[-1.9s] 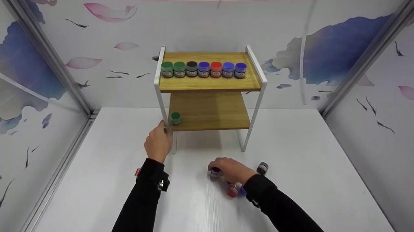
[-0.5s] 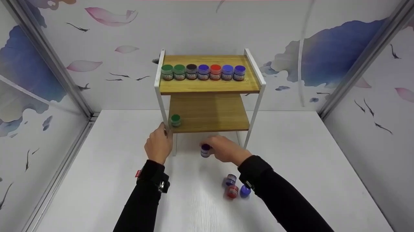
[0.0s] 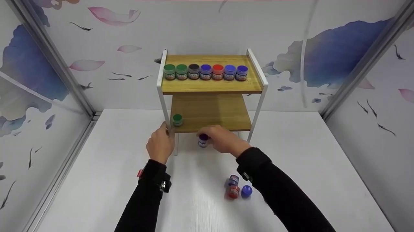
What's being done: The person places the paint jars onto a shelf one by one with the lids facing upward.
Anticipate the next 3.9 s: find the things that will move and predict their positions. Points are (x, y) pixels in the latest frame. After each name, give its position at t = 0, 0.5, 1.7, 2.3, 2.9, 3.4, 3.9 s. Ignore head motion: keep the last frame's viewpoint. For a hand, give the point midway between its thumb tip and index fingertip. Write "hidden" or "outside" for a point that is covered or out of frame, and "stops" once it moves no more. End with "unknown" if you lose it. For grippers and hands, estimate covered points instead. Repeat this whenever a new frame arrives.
small purple paint jar: (203, 140) (196, 128) (189, 120) stops
right hand: (205, 141) (199, 129) (192, 119) (192, 118) (205, 127) (220, 155) (231, 173)

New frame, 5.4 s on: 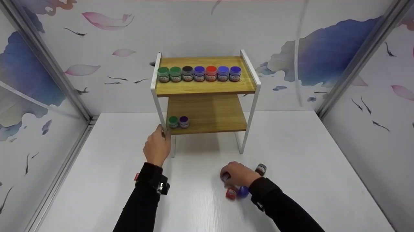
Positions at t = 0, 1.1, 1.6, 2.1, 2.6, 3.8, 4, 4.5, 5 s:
small dark blue paint jar: (226, 177) (224, 171) (224, 171) (223, 162) (218, 151) (207, 133) (203, 130) (198, 123) (195, 122)
right hand: (227, 181) (225, 171) (227, 169) (225, 160) (220, 151) (210, 133) (206, 130) (201, 121) (199, 120)

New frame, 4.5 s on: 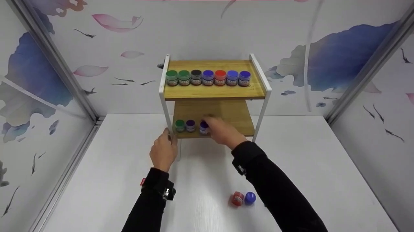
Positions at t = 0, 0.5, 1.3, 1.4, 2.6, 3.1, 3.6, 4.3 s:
right hand: (208, 125) (206, 124) (208, 124) (210, 124) (230, 165) (234, 183) (238, 199) (235, 194)

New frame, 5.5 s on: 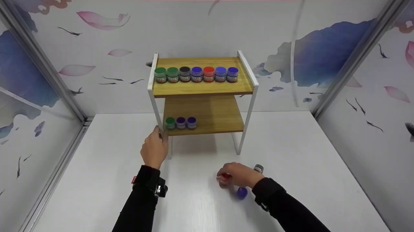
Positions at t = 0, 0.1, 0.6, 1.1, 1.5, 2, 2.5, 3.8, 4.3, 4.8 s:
small red paint jar: (225, 179) (225, 178) (227, 173) (228, 168) (226, 164) (223, 158) (220, 150) (209, 124) (205, 122) (203, 122)
right hand: (226, 178) (227, 177) (227, 174) (227, 168) (225, 165) (223, 158) (220, 152) (211, 126) (205, 122) (204, 123)

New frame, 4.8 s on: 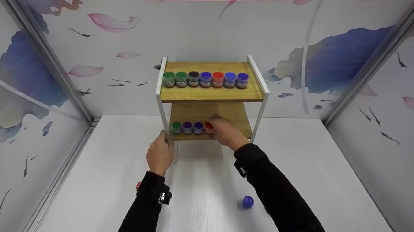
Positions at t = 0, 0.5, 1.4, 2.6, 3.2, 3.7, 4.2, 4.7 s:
small bright blue paint jar: (248, 202) (248, 202) (248, 202) (248, 202) (246, 198) (245, 195) (243, 190) (240, 185)
right hand: (211, 128) (212, 126) (230, 147) (239, 189) (243, 200) (246, 202) (243, 193) (242, 186)

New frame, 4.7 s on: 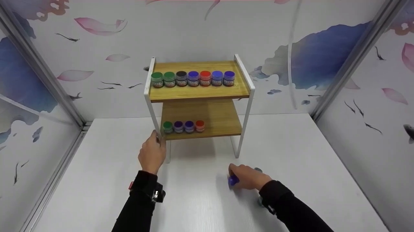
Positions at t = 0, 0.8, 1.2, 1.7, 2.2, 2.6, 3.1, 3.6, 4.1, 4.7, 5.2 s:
small bright blue paint jar: (233, 180) (233, 179) (231, 177) (232, 176) (231, 174) (231, 171) (228, 163) (225, 152) (222, 140) (215, 128) (211, 126)
right hand: (235, 181) (234, 179) (234, 177) (234, 174) (231, 173) (233, 169) (229, 162) (226, 151) (222, 140) (218, 129) (214, 125)

